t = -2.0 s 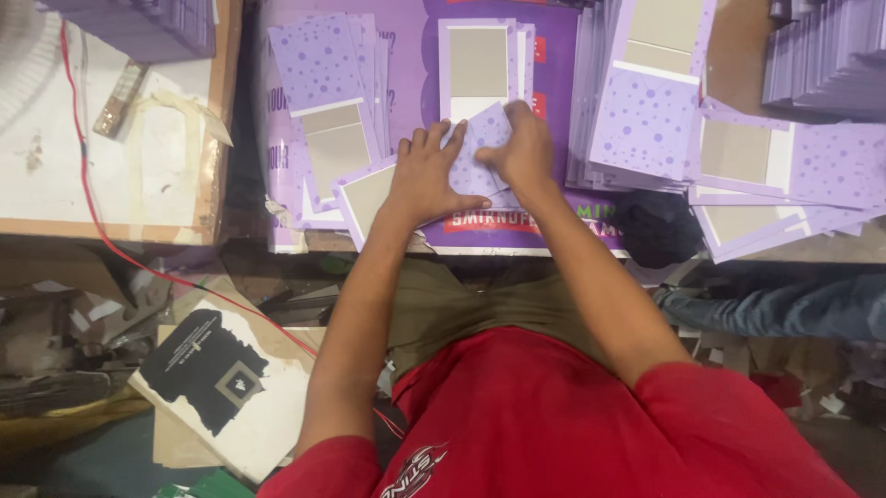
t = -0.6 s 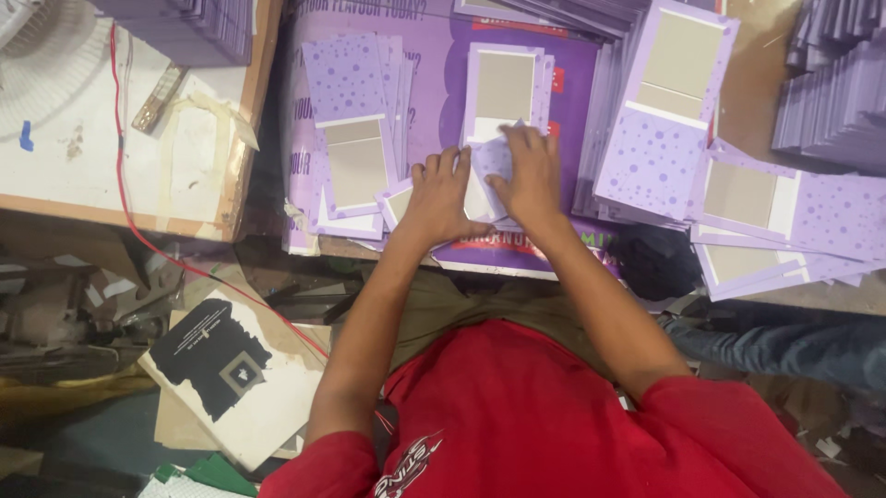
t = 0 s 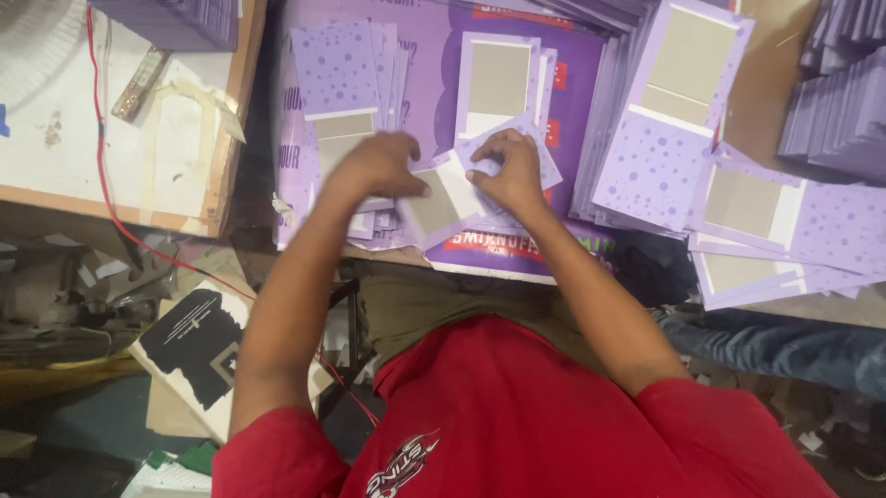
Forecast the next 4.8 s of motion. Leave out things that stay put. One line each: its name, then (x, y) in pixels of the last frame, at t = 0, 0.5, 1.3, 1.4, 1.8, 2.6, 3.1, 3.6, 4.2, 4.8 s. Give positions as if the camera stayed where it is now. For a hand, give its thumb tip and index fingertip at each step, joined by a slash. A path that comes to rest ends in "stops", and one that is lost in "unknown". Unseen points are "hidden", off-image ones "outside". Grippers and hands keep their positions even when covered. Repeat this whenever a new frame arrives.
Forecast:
purple dotted card with grey panel: (473, 180) (469, 191) (448, 170) (456, 176) (450, 171) (450, 164) (450, 161) (404, 136) (329, 104) (329, 104)
purple dotted card with grey panel: (496, 113) (496, 113) (496, 113) (496, 113) (496, 113) (496, 113) (496, 113) (434, 45) (452, 97) (433, 227)
left hand: (426, 192)/(416, 151) (397, 231)/(391, 204) (450, 194)/(436, 184) (450, 201)/(426, 187) (443, 201)/(426, 190) (435, 189)/(432, 179) (440, 189)/(442, 186) (410, 170)/(423, 168) (423, 146)/(406, 155) (382, 236)/(391, 217)
right hand: (471, 173)/(478, 158) (477, 174)/(477, 158) (471, 161)/(487, 152) (471, 164)/(488, 154) (463, 146)/(484, 141) (472, 188)/(484, 141) (466, 158)/(483, 147) (475, 215)/(497, 151) (475, 216)/(499, 179) (470, 251)/(486, 191)

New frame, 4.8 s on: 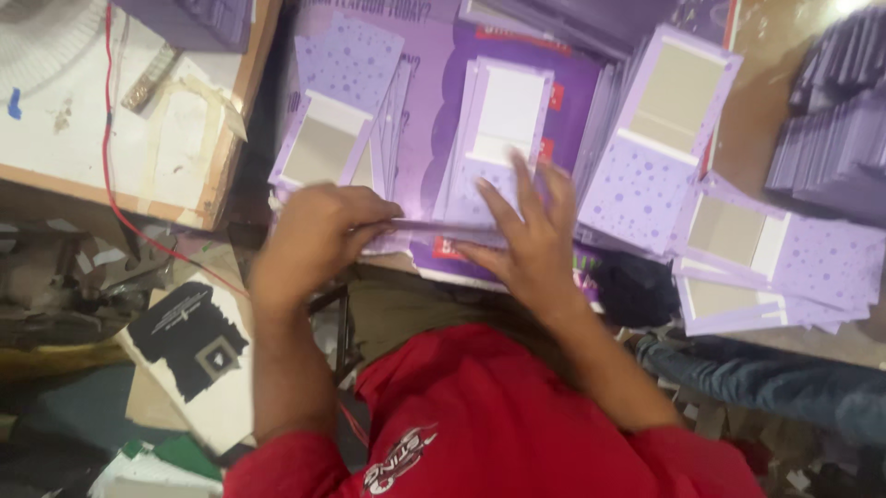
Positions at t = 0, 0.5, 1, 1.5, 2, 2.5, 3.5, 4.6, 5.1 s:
purple dotted card with grey panel: (436, 225) (456, 227) (431, 214) (429, 206) (429, 209) (435, 198) (441, 186) (480, 195) (482, 195)
left hand: (388, 228)/(397, 210) (439, 214)/(426, 188) (441, 196)/(428, 176) (477, 196)/(460, 168) (480, 195)/(460, 173) (480, 185)/(459, 165) (490, 186)/(478, 161) (479, 163)/(465, 147) (475, 183)/(456, 167)
right hand: (471, 251)/(489, 193) (464, 244)/(465, 247) (489, 178)/(495, 172) (487, 180)/(499, 168) (489, 210)/(501, 203) (488, 185)/(506, 174) (492, 189)/(513, 186) (488, 184)/(490, 166) (486, 165)/(494, 165)

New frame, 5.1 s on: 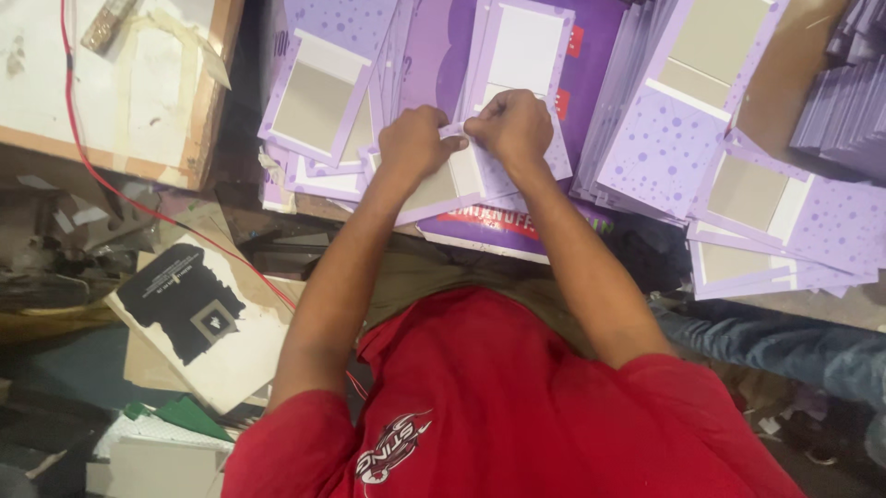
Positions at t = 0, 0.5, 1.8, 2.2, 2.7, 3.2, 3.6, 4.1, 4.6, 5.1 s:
purple dotted card with grey panel: (473, 166) (466, 168) (444, 167) (435, 166) (422, 172) (425, 170) (305, 76) (322, 63) stops
purple dotted card with white panel: (518, 90) (518, 90) (518, 90) (518, 90) (518, 90) (518, 90) (508, 105) (502, 113) (482, 109) (484, 134)
stack of purple dotted cards: (512, 102) (512, 102) (512, 102) (512, 102) (512, 102) (512, 102) (503, 105) (501, 111) (488, 109) (481, 127)
left hand: (464, 150)/(444, 131) (455, 159)/(437, 129) (452, 143)/(443, 117) (442, 149)/(433, 123) (444, 151)/(432, 117) (429, 136)/(426, 109) (299, 64)/(276, 42) (485, 116)/(460, 98) (468, 114)/(451, 82) (471, 108)/(454, 122)
right hand: (477, 130)/(486, 131) (481, 164)/(492, 150) (486, 192)/(496, 165) (485, 194)/(494, 163) (463, 127)/(485, 122) (483, 75)/(503, 89) (510, 148)/(534, 134) (521, 149)/(537, 142) (507, 131)/(538, 123) (482, 133)/(504, 134)

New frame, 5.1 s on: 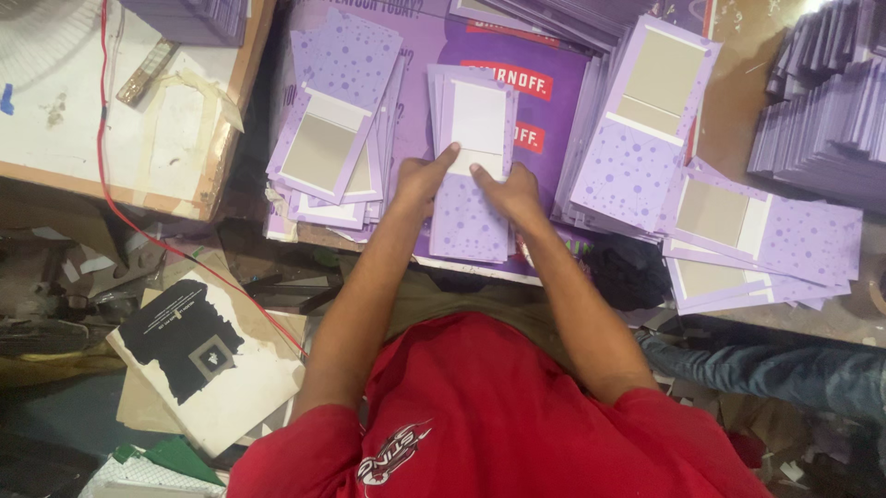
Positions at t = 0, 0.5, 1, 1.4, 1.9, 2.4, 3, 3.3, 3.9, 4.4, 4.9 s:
purple dotted card with white panel: (473, 169) (431, 175) (483, 212) (536, 189) (506, 161) (479, 161) (454, 149) (424, 174) (420, 181) stops
stack of purple dotted cards: (471, 166) (422, 171) (475, 213) (534, 192) (505, 162) (480, 172) (494, 184) (485, 175) stops
left hand: (461, 149)/(447, 164) (422, 204)/(421, 181) (503, 330)/(492, 293) (467, 236)/(449, 172) (476, 201)/(457, 168) (462, 178)/(439, 164) (427, 147)/(414, 120) (416, 160)/(415, 144) (459, 184)/(442, 163) stops
right hand: (472, 170)/(492, 173) (487, 261)/(515, 224) (514, 163)/(512, 139) (547, 219)/(567, 168) (506, 164)/(532, 141) (486, 186)/(524, 157) (513, 183)/(529, 157) (505, 183)/(517, 160) (477, 177)/(488, 176) (479, 212)/(496, 215) (472, 153)/(486, 156)

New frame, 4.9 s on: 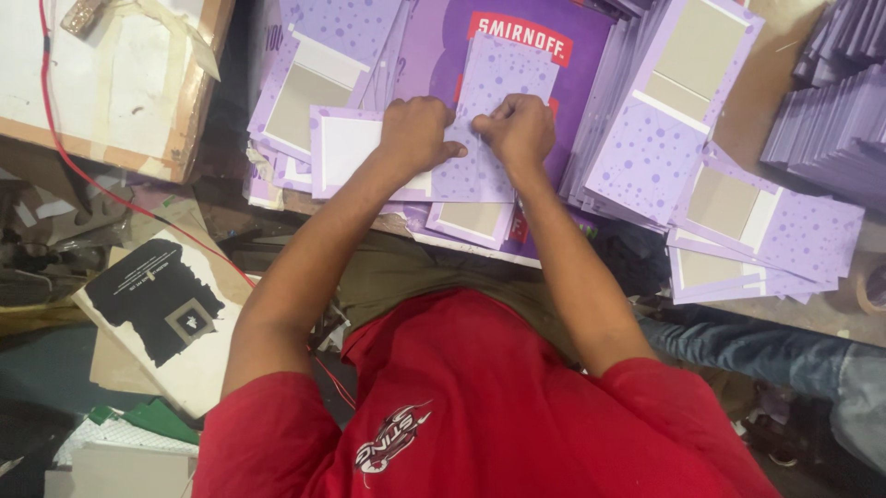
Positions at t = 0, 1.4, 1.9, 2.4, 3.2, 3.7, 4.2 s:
purple dotted card with white panel: (415, 156) (411, 167) (428, 168) (448, 172) (452, 175) stops
left hand: (463, 156)/(443, 135) (455, 149)/(446, 122) (439, 152)/(421, 129) (446, 144)/(431, 123) (441, 147)/(428, 130) (424, 167)/(420, 145) (443, 147)/(440, 130)
right hand: (480, 121)/(495, 126) (476, 195)/(493, 202) (470, 181)/(479, 175) (462, 160)/(470, 158) (445, 133)/(463, 132) (460, 170)/(479, 167) (461, 173)/(479, 172)

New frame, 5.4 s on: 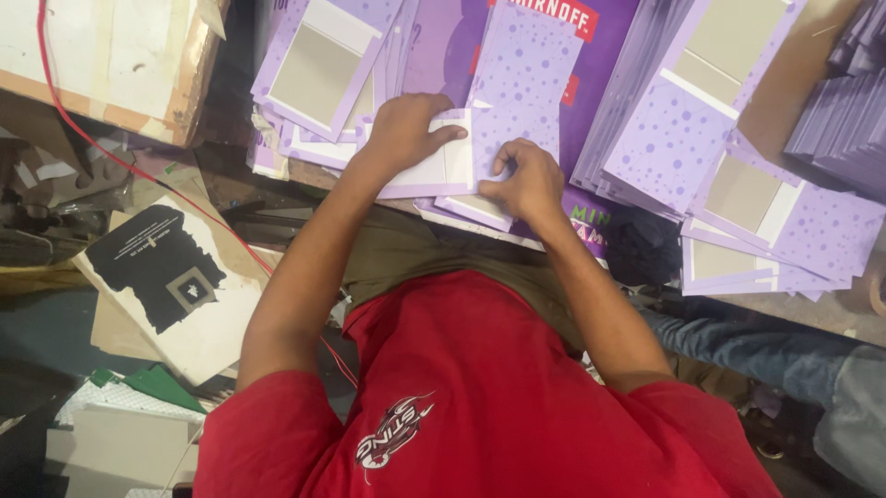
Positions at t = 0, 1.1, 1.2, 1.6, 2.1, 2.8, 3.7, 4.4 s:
purple dotted card with white panel: (464, 152) (464, 149) (458, 149) (463, 150) (467, 166) (355, 33) stops
purple dotted card with grey panel: (514, 118) (514, 118) (514, 118) (514, 118) (514, 118) (510, 128) (469, 168) (436, 169)
left hand: (465, 132)/(451, 111) (468, 140)/(449, 117) (469, 141)/(449, 118) (467, 136)/(452, 113) (454, 143)/(447, 128) (326, 13)/outside (478, 133)/(485, 100) (477, 155)/(476, 128)
right hand: (483, 188)/(502, 175) (475, 136)/(503, 134) (476, 125)/(502, 121) (486, 104)/(507, 112) (511, 141)/(545, 110) (498, 160)/(566, 114) (517, 194)/(526, 194) (502, 164)/(528, 151)

